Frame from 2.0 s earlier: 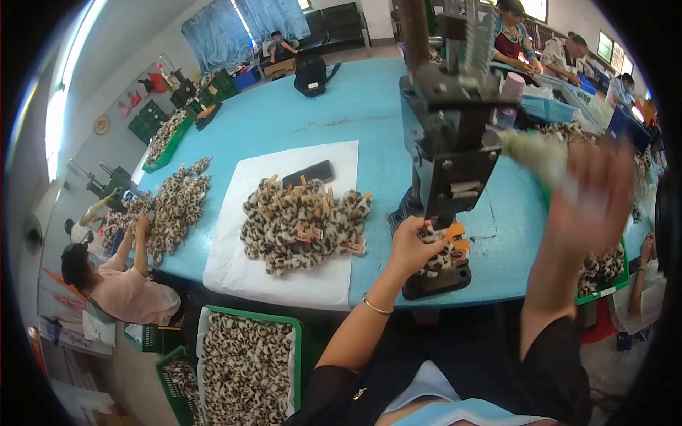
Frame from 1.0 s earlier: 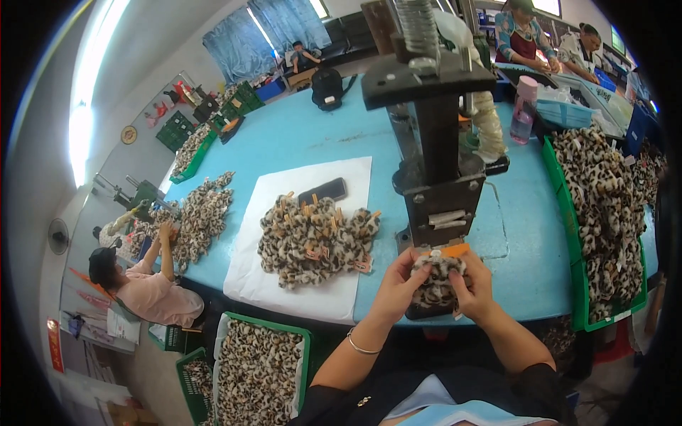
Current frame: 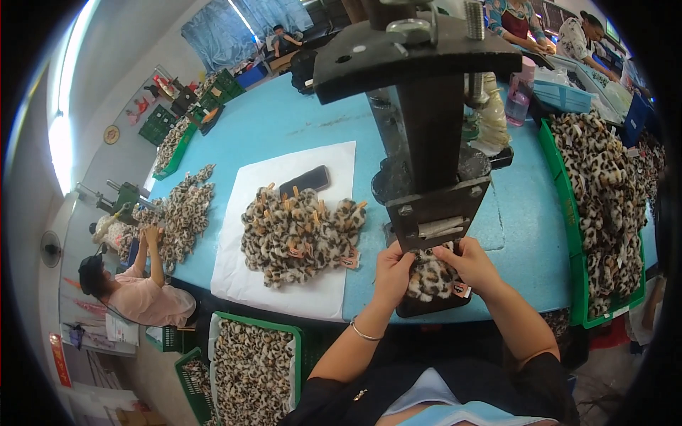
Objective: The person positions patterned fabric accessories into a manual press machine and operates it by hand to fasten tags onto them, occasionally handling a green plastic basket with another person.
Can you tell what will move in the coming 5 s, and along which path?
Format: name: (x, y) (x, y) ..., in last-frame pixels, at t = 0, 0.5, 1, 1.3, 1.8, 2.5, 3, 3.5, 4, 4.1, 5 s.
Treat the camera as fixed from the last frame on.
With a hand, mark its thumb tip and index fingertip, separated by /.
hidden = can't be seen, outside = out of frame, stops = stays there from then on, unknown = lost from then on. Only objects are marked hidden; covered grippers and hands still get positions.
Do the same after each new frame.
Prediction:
leopard-print plush accessory: (432, 275) (432, 271) (433, 272) (433, 266) (442, 260) (441, 259) (438, 288) (442, 280) (427, 286) (438, 274) (442, 273)
tape-wrapped press lever: (491, 110) (491, 110) (491, 110) (491, 110) (562, 194) hidden hidden hidden (483, 102) stops
left hand: (415, 254)/(424, 247) (431, 264)/(428, 255) (431, 266)/(428, 250) (432, 264)/(431, 253) (437, 243)/(433, 229) (424, 231)/(427, 237) (427, 279)/(430, 279) (434, 272)/(433, 274) (416, 274)/(418, 273) (426, 273)/(421, 267) (418, 263)/(424, 256)
right hand: (435, 253)/(432, 248) (442, 242)/(444, 235) (432, 247)/(427, 240) (535, 167)/(546, 137) (640, 225)/(618, 244) (442, 235)/(438, 230) (453, 276)/(452, 252) (445, 287)/(447, 262) (435, 288)/(440, 277) (441, 275)/(446, 263) (445, 256)/(441, 248)

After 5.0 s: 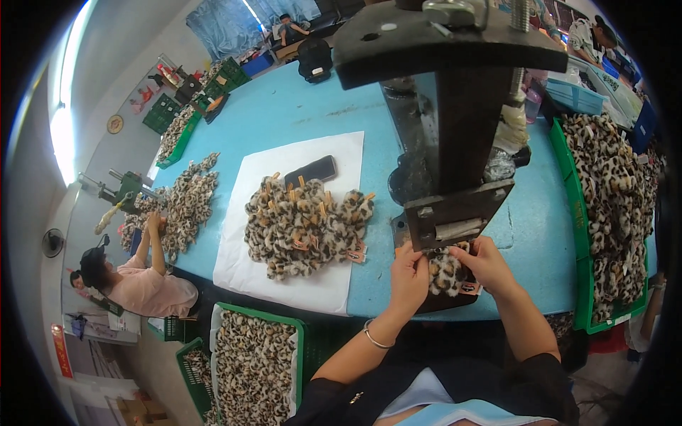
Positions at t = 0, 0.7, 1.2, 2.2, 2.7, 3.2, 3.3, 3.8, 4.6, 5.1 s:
leopard-print plush accessory: (448, 271) (447, 254) (446, 252) (270, 225) hidden hidden hidden hidden hidden hidden
leopard-print plush accessory: hidden hidden hidden hidden hidden hidden hidden (420, 404) (314, 375) (309, 353)
tape-wrapped press lever: (514, 115) (501, 78) (497, 60) (466, 62) hidden hidden hidden hidden hidden hidden
green paper-lined basket of plush accessories: (257, 370) (257, 370) (257, 370) (257, 370) (257, 370) (257, 370) (257, 370) (257, 370) (268, 423) (272, 407)
left hand: (424, 259)/(430, 253) (442, 258)/(432, 234) (444, 257)/(423, 234) (288, 227)/(274, 220) (307, 300)/(280, 293) (390, 373)/(379, 371) (413, 379)/(406, 377) (379, 409)/(399, 402) outside outside
right hand: (451, 253)/(447, 245) outside (518, 18)/(496, 11) (512, 276)/(519, 259) unknown

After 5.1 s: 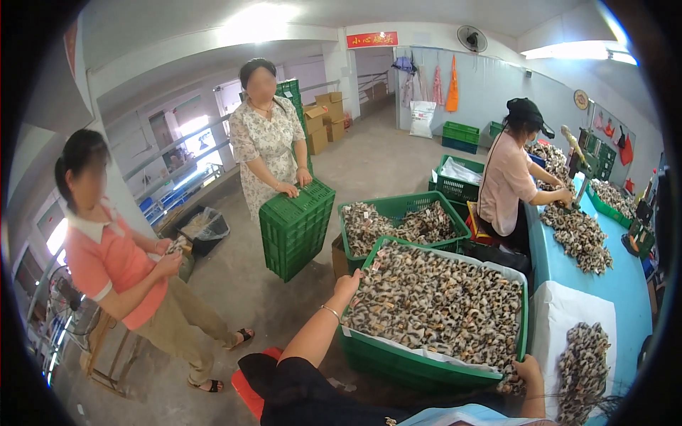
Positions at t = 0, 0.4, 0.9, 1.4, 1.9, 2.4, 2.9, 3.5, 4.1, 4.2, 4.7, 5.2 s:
leopard-print plush accessory: (511, 381) (519, 381) (509, 396) (497, 413) hidden hidden hidden hidden (505, 389) (505, 389) (502, 384) (494, 365)
left hand: (356, 271)/(356, 290) (350, 265)/(350, 286) (352, 261)/(346, 279) (359, 256)/(358, 267) (362, 257)/(355, 269) (362, 259)/(356, 272) (358, 266)/(349, 277) (345, 268)/(339, 280) (339, 263)/(337, 271) (335, 264)/(334, 272) (322, 264)/(329, 271) (315, 264)/(318, 277)
right hand: (514, 363)/(521, 361) (522, 365)/(528, 363) (523, 381)/(528, 386) (511, 392)/(521, 395) (514, 390)/(522, 392) (517, 383)/(527, 386) (522, 376)/(529, 380) (524, 368)/(530, 368) (512, 362)/(517, 369) (512, 360)/(517, 366) (509, 353)/(514, 362) (500, 337)/(503, 345)

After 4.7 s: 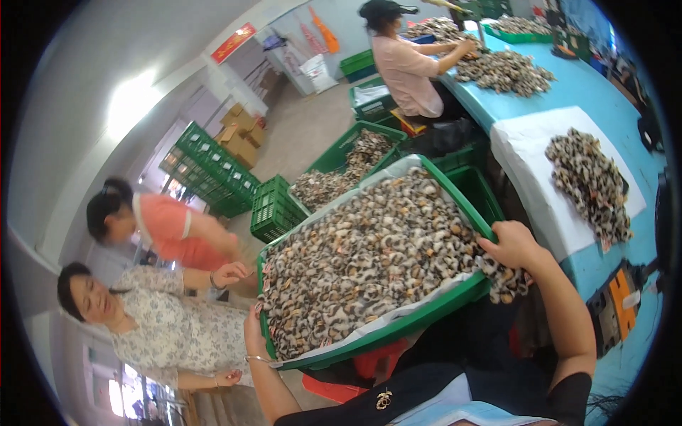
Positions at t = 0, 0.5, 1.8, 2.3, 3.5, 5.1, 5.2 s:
leopard-print plush accessory: (505, 279) (480, 263) (414, 259) (438, 261) (606, 355) (606, 342) (601, 350)
green paper-lined basket of plush accessories: (368, 261) (381, 261) (370, 269) (390, 281) stops
left hand: (251, 306)/(264, 305) (243, 313)/(254, 321) (363, 221)/(366, 214) (325, 220)/(319, 210) (615, 340)/(618, 332) (603, 348)/(605, 346) (602, 352)/(602, 350)
right hand: (483, 243)/(500, 244) (459, 233)/(473, 235) (397, 242)/(408, 245) (429, 221)/(428, 225) (610, 365)/(613, 357) (634, 344)/(626, 347) (620, 354)/(614, 349)

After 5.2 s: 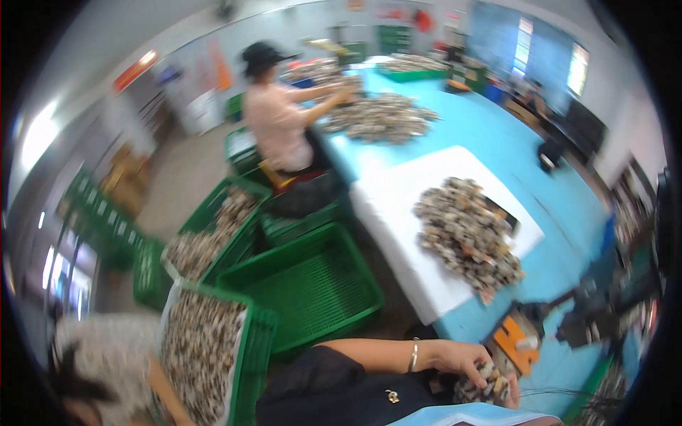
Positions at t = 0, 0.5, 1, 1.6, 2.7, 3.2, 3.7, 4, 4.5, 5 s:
leopard-print plush accessory: (483, 384) (511, 352) (503, 351) (506, 353) (514, 354) (513, 344) (512, 357) (500, 366) (506, 355) (506, 358)
left hand: (481, 389)/(484, 385) (519, 341)/(520, 345) (512, 327)/(514, 332) (518, 348)/(528, 332) (524, 350)/(527, 336) (517, 328)/(508, 317) (512, 348)/(510, 340) (498, 367)/(505, 355) (501, 364)/(506, 354) (512, 336)/(517, 334)
right hand: (514, 381)/(504, 377) (520, 352)/(521, 348) (523, 343)/(526, 334) (524, 344)/(529, 334) unknown

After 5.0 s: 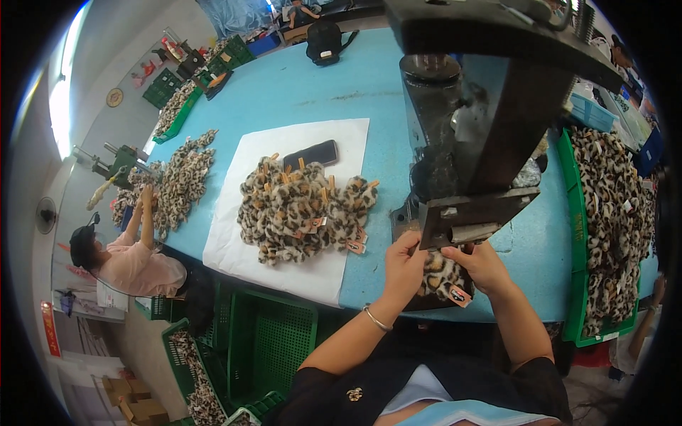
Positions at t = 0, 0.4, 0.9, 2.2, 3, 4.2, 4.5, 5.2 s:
leopard-print plush accessory: (441, 275) (442, 264) (441, 256) (461, 241) hidden (432, 284) (439, 299) (440, 259)
left hand: (428, 249)/(432, 243) (440, 260)/(435, 250) (440, 259)/(429, 241) (450, 217)/(445, 213) (432, 245)/(434, 238) (430, 272)/(426, 269) (438, 311)/(437, 293) (426, 237)/(424, 221)
right hand: (444, 251)/(443, 241) (450, 243)/(448, 227) (558, 152)/(560, 124) (466, 208)/(463, 208) (429, 243)/(430, 231) (436, 292)/(433, 277) (447, 301)/(448, 292) (444, 246)/(444, 239)

